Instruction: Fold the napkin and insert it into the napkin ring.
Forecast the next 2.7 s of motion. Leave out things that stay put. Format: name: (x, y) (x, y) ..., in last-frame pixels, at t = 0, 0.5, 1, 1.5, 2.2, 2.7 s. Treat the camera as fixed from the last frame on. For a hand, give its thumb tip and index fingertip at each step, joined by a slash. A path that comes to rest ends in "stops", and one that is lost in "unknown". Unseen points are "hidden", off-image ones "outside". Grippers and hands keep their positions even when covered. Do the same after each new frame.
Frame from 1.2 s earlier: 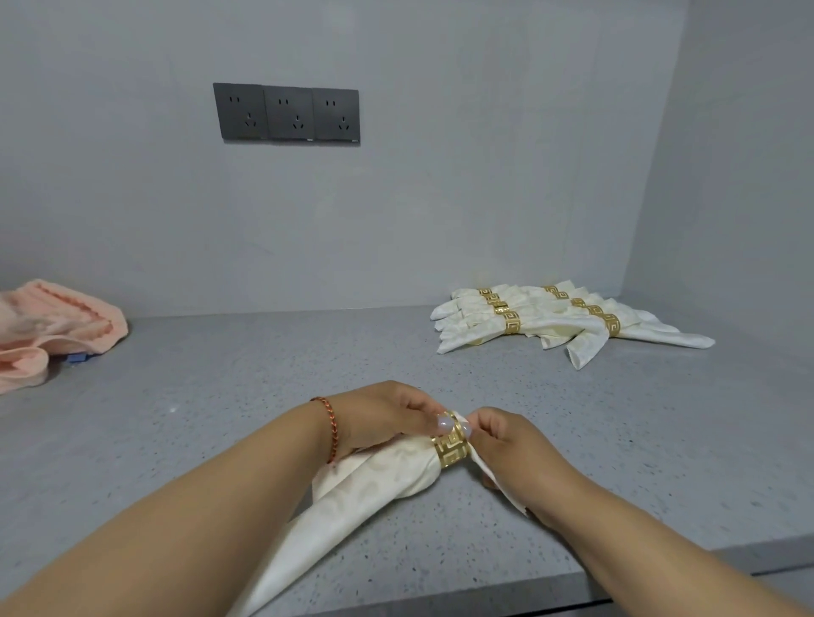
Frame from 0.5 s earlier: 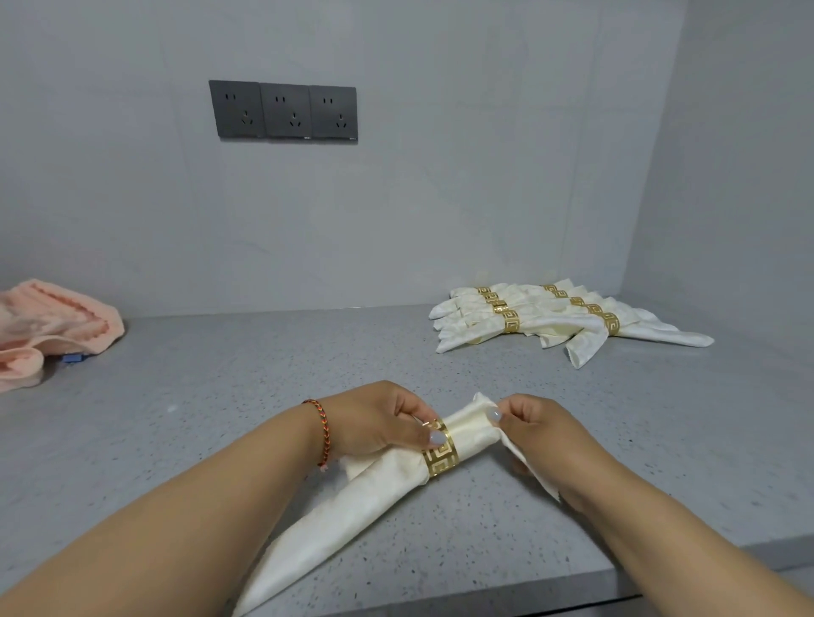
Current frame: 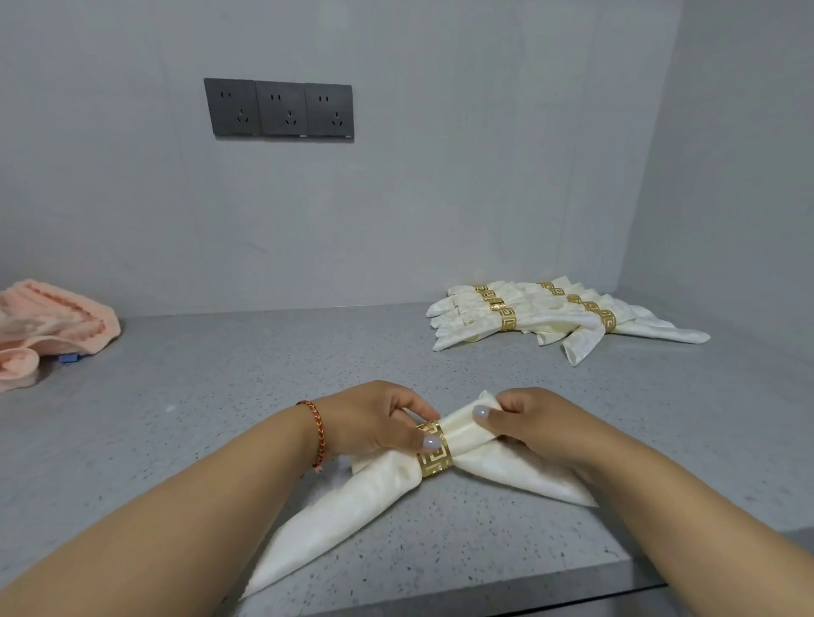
cream cloth napkin: (404, 467) (405, 441) (407, 432) (409, 394) (472, 360) (500, 328)
gold patterned napkin ring: (434, 452) (434, 428) (437, 421) (439, 389) (498, 356) (520, 324)
left hand: (439, 446)/(440, 424) (391, 432)/(399, 407) (394, 427)/(394, 396) (381, 435)/(382, 373) (447, 363)/(427, 339) (481, 326)/(468, 318)
right hand: (472, 406)/(492, 432) (475, 398)/(467, 414) (484, 388)/(469, 406) (495, 356)/(475, 378) (544, 339)/(536, 352) (551, 303)/(558, 309)

